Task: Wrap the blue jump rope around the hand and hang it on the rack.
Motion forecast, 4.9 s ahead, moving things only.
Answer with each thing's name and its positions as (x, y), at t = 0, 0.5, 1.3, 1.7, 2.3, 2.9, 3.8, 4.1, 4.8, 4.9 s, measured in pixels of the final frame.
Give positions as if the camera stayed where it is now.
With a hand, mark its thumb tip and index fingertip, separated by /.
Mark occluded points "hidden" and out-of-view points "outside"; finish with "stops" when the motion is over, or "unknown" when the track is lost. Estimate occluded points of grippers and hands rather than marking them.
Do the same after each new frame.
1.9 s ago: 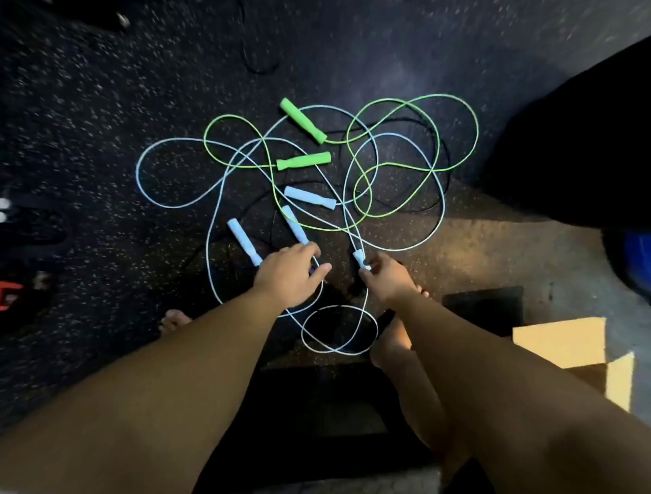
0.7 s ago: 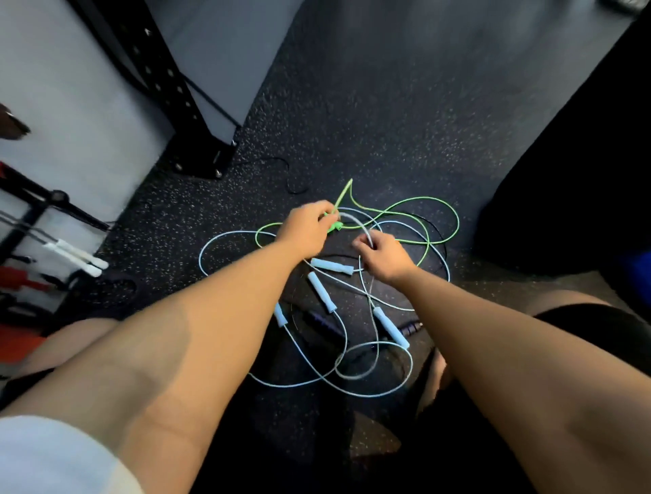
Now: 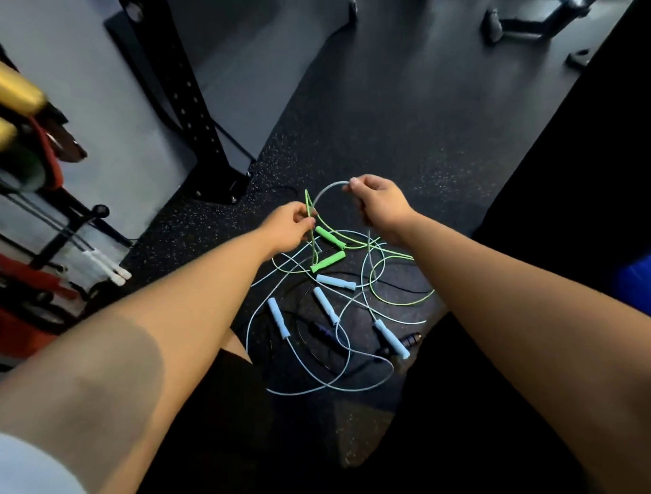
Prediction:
light blue jump rope: (351, 188) (340, 218) (336, 205) (325, 201) (325, 201) (325, 202) (346, 194) (326, 186) (330, 195) (325, 196)
green jump rope: (331, 239) (338, 240) (341, 199) stops
left hand: (313, 224)/(311, 218) (340, 227)/(346, 231) (341, 195)/(349, 213) (309, 156)/(336, 184) (306, 154)/(333, 181) (311, 159)/(332, 180) (327, 166)/(348, 227) (296, 129)/(332, 175) (336, 178)/(339, 201) (334, 174)/(338, 206)
right hand: (353, 182)/(346, 193) (352, 168)/(345, 173) (357, 169)/(338, 178) (323, 196)/(315, 191) (322, 203)/(311, 203) (326, 207)/(318, 207) (361, 164)/(349, 165) (344, 219)/(322, 218) (346, 196)/(346, 210) (342, 196)/(342, 209)

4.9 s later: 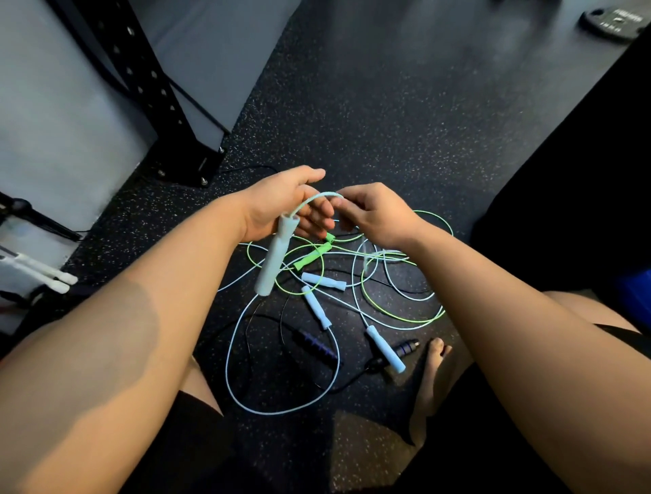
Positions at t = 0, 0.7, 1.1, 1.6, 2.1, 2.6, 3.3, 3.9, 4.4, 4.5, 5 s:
light blue jump rope: (310, 202) (307, 201) (295, 196) (297, 191) (288, 193) (316, 224) (300, 180) (310, 217) (312, 184) (304, 174) (290, 172)
left hand: (323, 173)/(327, 217) (298, 121)/(328, 195) (270, 107)/(331, 174) (251, 97)/(321, 152) (242, 108)/(307, 150) (312, 142)/(350, 239) (214, 103)/(309, 138) (310, 145)/(341, 231) (236, 101)/(339, 167) (217, 96)/(332, 144) (243, 105)/(300, 140)
right hand: (332, 201)/(332, 217) (337, 193)/(343, 206) (341, 199)/(336, 211) (340, 207)/(343, 219) (310, 228)/(336, 241) (332, 193)/(352, 196) (333, 213)/(335, 233) (324, 196)/(334, 195) (352, 176)/(353, 195) (344, 184)/(341, 203) (319, 202)/(315, 213)

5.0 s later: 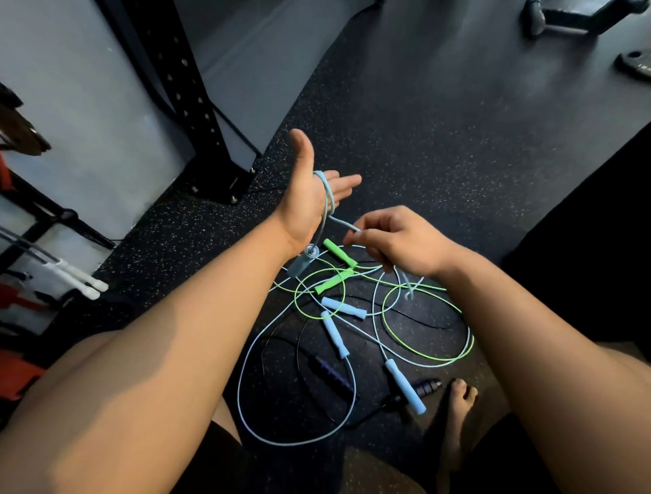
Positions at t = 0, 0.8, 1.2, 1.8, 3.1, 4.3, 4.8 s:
light blue jump rope: (328, 204) (344, 205) (321, 195) (346, 252) (345, 240) (309, 169) (344, 221)
left hand: (289, 140)/(337, 172) (275, 122)/(366, 190) (260, 123)/(337, 162) (349, 172)/(375, 269) (348, 168)/(377, 256) (238, 108)/(332, 138) (309, 147)/(389, 217)
right hand: (353, 235)/(349, 246) (378, 205)/(377, 243) (349, 256)/(348, 274) (365, 222)/(384, 225) (364, 230)/(375, 231) (358, 239)/(369, 253) (368, 235)/(365, 250)

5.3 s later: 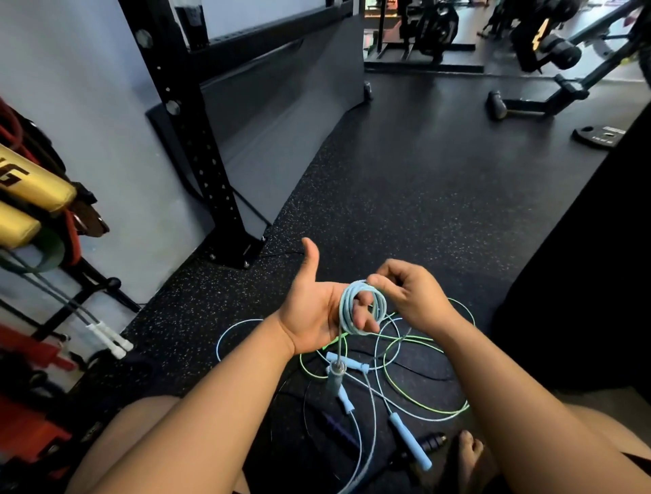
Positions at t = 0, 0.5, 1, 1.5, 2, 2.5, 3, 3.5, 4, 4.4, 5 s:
light blue jump rope: (356, 310) (327, 253) (334, 276) (364, 292) (335, 263) (333, 290) (350, 300) (320, 260) (326, 290) (346, 313) (325, 267)
left hand: (311, 240)/(371, 309) (269, 213)/(341, 230) (323, 233)/(369, 288) (322, 228)/(379, 292) (282, 225)/(362, 243) (328, 251)/(365, 297) (309, 237)/(353, 302) (264, 223)/(340, 241) (321, 248)/(355, 298) (328, 245)/(357, 318) (279, 225)/(340, 252)
right hand: (365, 277)/(379, 291) (350, 295)/(360, 319) (349, 291)/(359, 304) (378, 268)/(390, 301) (356, 310)/(361, 330) (345, 293)/(354, 315) (362, 270)/(378, 291) (347, 318)/(348, 333) (340, 296)/(356, 312) (354, 278)/(375, 291) (355, 322)/(359, 334)

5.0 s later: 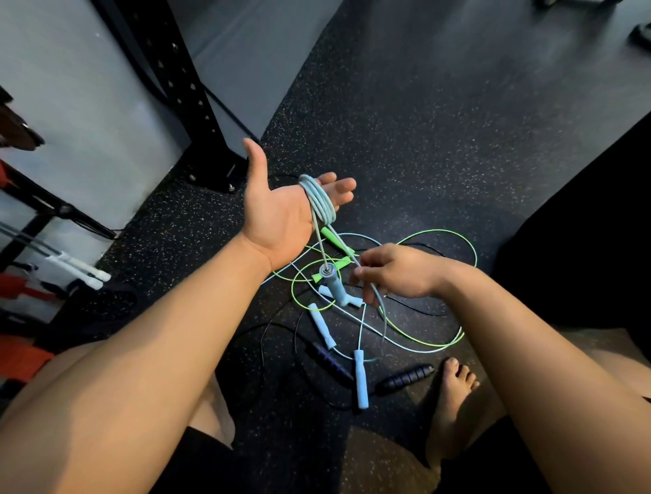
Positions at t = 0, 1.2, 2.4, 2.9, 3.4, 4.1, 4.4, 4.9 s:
light blue jump rope: (318, 204) (344, 220) (340, 235) (350, 266) (331, 201) (337, 270) (342, 279) (346, 256)
left hand: (254, 144)/(339, 184) (268, 145)/(351, 206) (331, 175)/(376, 249) (331, 175)/(355, 273) (250, 143)/(352, 182) (356, 205)/(354, 296) (343, 186)/(347, 282) (314, 163)/(337, 257)
right hand: (352, 270)/(356, 284) (353, 255)/(362, 274) (358, 247)/(364, 246) (368, 228)/(385, 251) (355, 270)/(359, 283) (354, 265)/(373, 262) (364, 239)/(380, 251) (355, 253)/(344, 249)

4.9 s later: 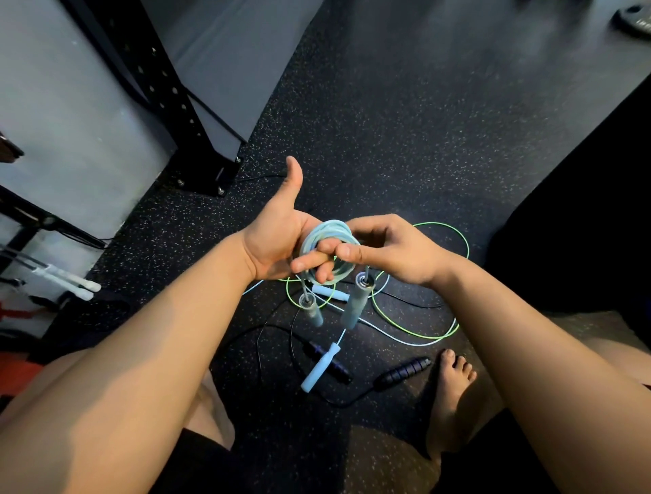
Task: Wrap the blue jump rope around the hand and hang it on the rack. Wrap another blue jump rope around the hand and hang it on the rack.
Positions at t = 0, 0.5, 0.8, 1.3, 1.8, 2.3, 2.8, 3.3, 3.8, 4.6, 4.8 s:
light blue jump rope: (330, 253) (330, 240) (321, 243) (252, 265) (79, 351) outside outside outside outside outside outside
left hand: (292, 160)/(319, 254) (301, 157)/(317, 243) (289, 167)/(310, 245) (226, 247)/(236, 241) (71, 339)/(59, 328) outside outside outside outside (78, 329)/(77, 334) (158, 320)/(157, 322)
right hand: (338, 249)/(328, 246) (334, 241)/(338, 241) (322, 241)/(329, 243) (265, 240)/(252, 228) (99, 316)/(90, 314) (10, 333)/outside outside outside outside (115, 323)/(111, 326) (191, 322)/(186, 325)

